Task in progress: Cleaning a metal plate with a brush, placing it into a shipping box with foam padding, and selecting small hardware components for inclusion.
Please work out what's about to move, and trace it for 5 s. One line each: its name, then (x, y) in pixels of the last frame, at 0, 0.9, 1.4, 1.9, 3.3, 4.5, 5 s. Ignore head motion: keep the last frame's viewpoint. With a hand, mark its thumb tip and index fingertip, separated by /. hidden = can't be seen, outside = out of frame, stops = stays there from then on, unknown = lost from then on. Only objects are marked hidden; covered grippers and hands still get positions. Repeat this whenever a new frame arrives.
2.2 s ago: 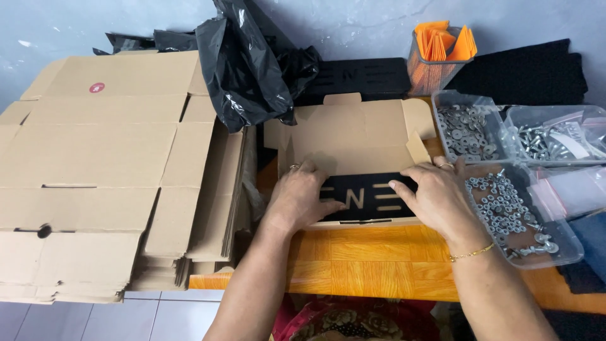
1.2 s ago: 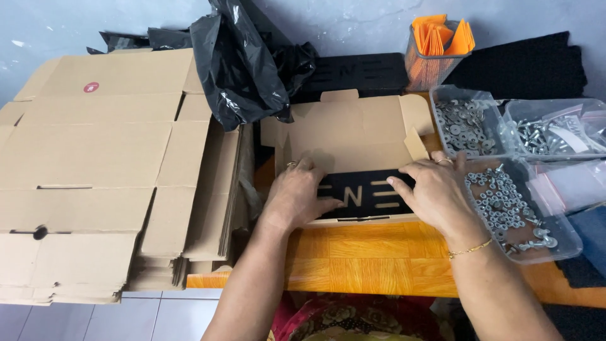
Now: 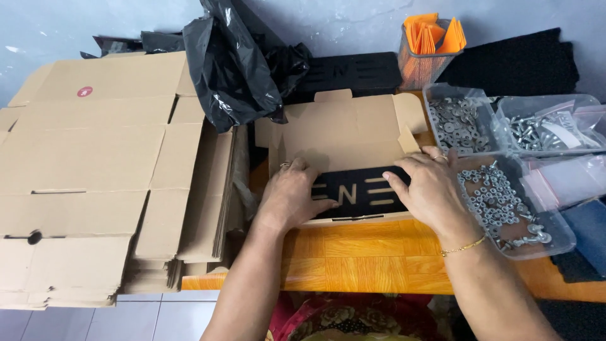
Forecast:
black foam sheet: (503, 65) (503, 65) (503, 65) (503, 65) (503, 65) (498, 63) (525, 53)
left hand: (332, 207)/(317, 178) (332, 208)/(321, 182) (331, 207)/(321, 181) (331, 207)/(321, 181) (334, 174)/(329, 159) (339, 183)/(334, 163) (342, 186)/(333, 169)
right hand: (385, 175)/(395, 164) (387, 179)/(391, 169) (387, 177)/(393, 171) (388, 178)/(394, 173) (406, 167)/(408, 161) (495, 70)/(507, 62) (445, 78)/(461, 67)

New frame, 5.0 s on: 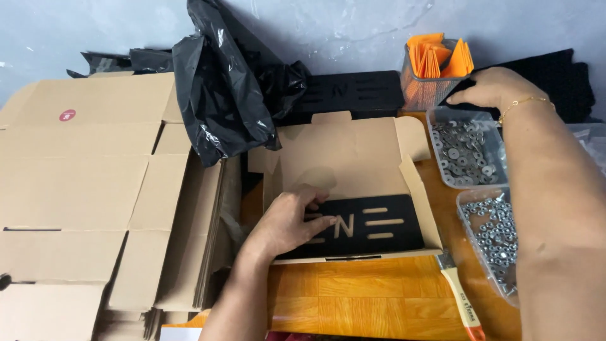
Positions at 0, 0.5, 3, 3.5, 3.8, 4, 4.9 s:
black foam sheet: (533, 77) (529, 74) hidden hidden hidden hidden (387, 295)
left hand: (335, 222)/(326, 201) (332, 221)/(325, 197) (346, 255)/(335, 207) (331, 269)/(340, 215) (328, 264)/(342, 215) (328, 255)/(336, 212) (330, 259)/(316, 234)

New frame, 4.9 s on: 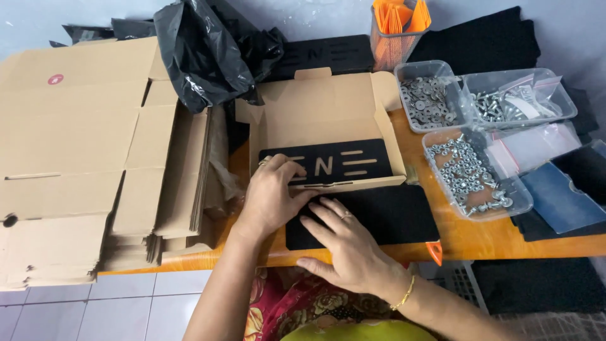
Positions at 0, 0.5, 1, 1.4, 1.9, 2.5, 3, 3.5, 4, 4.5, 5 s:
open cardboard shipping box: (321, 131) (321, 130) (324, 133) (324, 135) (321, 133) (313, 106) stops
black foam sheet: (367, 216) (364, 218) (364, 218) (364, 218) (364, 218) (364, 218) (364, 218) (363, 217) (348, 205) (336, 202) (333, 197)
paintbrush with orange-tipped handle: (435, 249) (435, 249) (435, 249) (435, 249) (435, 249) (435, 249) (435, 249) (435, 235) (467, 249) (353, 338) (389, 277)
left hand: (316, 193)/(302, 172) (302, 193)/(299, 184) (313, 198)/(301, 179) (314, 198)/(301, 175) (313, 198)/(301, 176) (297, 176)/(298, 146) (300, 176)/(293, 176) (334, 235)/(319, 195) (315, 222)/(311, 196) (331, 232)/(319, 197) (318, 219)/(312, 213)
right hand: (299, 257)/(304, 217) (381, 155)/(390, 127) (339, 107)/(340, 86) (327, 93)/(327, 66) (318, 80)/(322, 73) (334, 43)/(329, 46) (359, 135)/(360, 132) (439, 246)/(445, 236) (480, 216)/(488, 211) (372, 225)/(370, 215) (396, 201)/(397, 194)

